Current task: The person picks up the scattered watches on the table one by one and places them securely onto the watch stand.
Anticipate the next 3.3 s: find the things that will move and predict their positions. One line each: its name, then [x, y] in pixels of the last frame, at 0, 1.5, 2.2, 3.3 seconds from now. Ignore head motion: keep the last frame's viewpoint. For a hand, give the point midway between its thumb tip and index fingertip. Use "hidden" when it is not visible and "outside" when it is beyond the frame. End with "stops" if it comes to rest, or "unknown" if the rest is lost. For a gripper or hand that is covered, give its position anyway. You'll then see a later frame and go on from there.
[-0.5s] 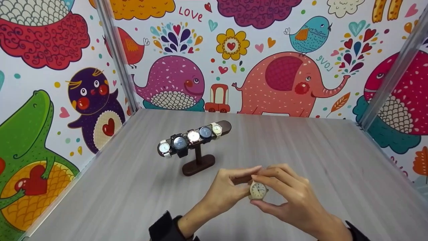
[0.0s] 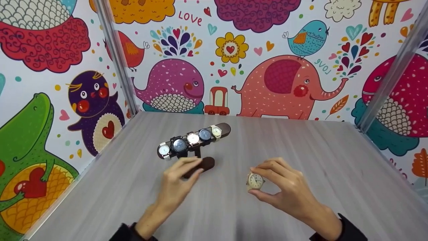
cream and gold wristwatch: [255, 181] [242, 142] [238, 129] [229, 129]
left hand: [202, 168] [171, 153] stops
right hand: [248, 184] [241, 143] [236, 128] [223, 133]

